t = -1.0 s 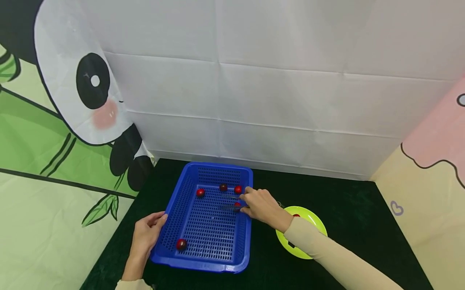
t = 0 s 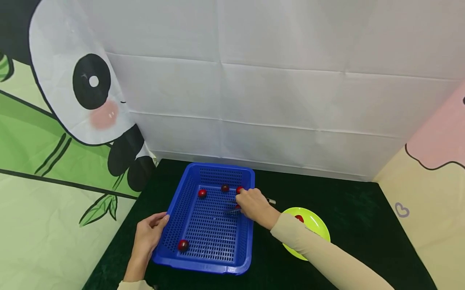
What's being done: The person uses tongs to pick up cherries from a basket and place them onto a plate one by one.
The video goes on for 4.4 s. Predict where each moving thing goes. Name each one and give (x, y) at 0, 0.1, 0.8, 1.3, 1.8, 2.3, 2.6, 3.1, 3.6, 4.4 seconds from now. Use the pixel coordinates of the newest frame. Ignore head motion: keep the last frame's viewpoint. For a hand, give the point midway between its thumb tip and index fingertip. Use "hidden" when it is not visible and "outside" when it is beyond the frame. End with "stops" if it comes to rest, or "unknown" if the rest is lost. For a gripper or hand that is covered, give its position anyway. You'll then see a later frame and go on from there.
metal tongs: (248, 204) (249, 204) (253, 203) (254, 204) (257, 205) (264, 205) (272, 207) (289, 211) (304, 220) (319, 234)
red cherry: (238, 207) (238, 207) (237, 204) (236, 201) (238, 198) (242, 194) (250, 193) (266, 194) (283, 201) (300, 217)
right hand: (235, 204) (235, 203) (236, 205) (240, 203) (246, 205) (255, 205) (262, 206) (278, 211) (295, 220) (311, 236)

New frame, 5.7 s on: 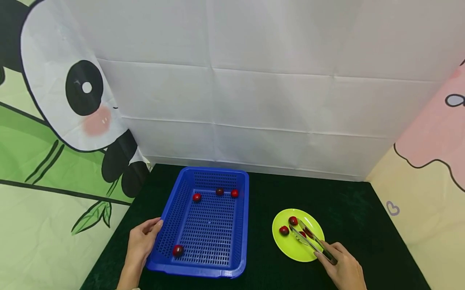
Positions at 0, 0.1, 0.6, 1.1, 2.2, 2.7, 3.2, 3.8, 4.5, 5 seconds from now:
metal tongs: (318, 246) (318, 246) (317, 237) (311, 227) (300, 204) (288, 198) (276, 193) (264, 189) (251, 188) (247, 191)
right hand: (310, 247) (310, 246) (310, 239) (305, 228) (294, 207) (283, 200) (270, 194) (256, 189) (243, 188) (236, 190)

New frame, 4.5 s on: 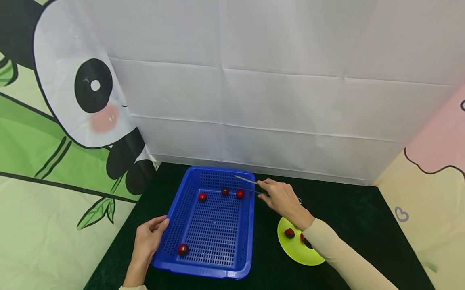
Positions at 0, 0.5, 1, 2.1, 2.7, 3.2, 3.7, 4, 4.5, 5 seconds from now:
metal tongs: (259, 189) (254, 192) (252, 193) (249, 195) (248, 196) (250, 196) (251, 197) (251, 198) stops
red cherry: (240, 194) (240, 194) (240, 194) (240, 194) (238, 194) (237, 193) (234, 191) stops
right hand: (251, 189) (243, 190) (241, 194) (237, 195) (237, 195) (238, 196) (238, 195) (238, 195) (240, 197) (245, 200)

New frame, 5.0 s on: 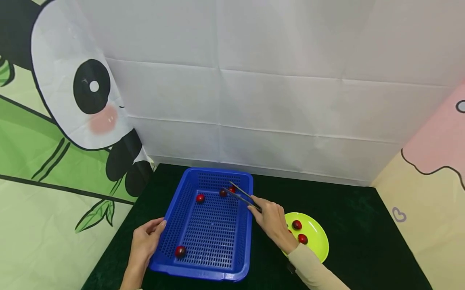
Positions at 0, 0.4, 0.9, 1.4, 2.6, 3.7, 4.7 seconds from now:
metal tongs: (252, 201) (254, 203) (262, 205) (275, 208) (307, 230) (314, 256) (316, 255)
red cherry: (233, 189) (236, 189) (242, 189) (256, 190) (287, 208) (293, 239) (291, 245)
right hand: (243, 201) (247, 203) (256, 206) (269, 210) (300, 233) (309, 260) (313, 259)

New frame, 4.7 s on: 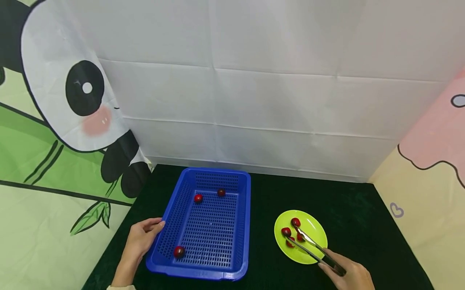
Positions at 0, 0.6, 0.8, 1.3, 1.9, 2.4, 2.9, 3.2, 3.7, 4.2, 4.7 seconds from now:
metal tongs: (315, 252) (315, 244) (311, 241) (304, 226) (289, 210) (279, 204) (266, 198) (261, 197) (255, 195) (248, 194) (243, 194)
right hand: (313, 256) (309, 246) (307, 242) (298, 228) (284, 213) (274, 206) (262, 200) (256, 198) (249, 196) (239, 193) (231, 193)

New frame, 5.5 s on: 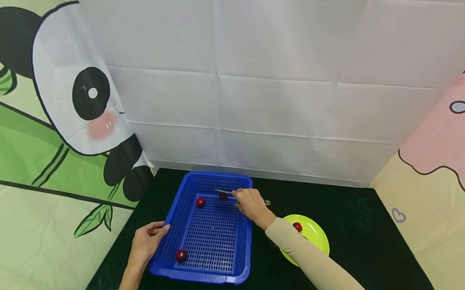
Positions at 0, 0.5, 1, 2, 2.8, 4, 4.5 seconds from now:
metal tongs: (241, 198) (239, 199) (238, 200) (239, 200) (243, 202) (257, 210) (266, 212)
dark red cherry: (223, 197) (223, 197) (221, 197) (219, 196) (218, 191) (232, 195) (241, 197)
right hand: (227, 197) (229, 198) (231, 201) (228, 199) (231, 198) (248, 208) (258, 212)

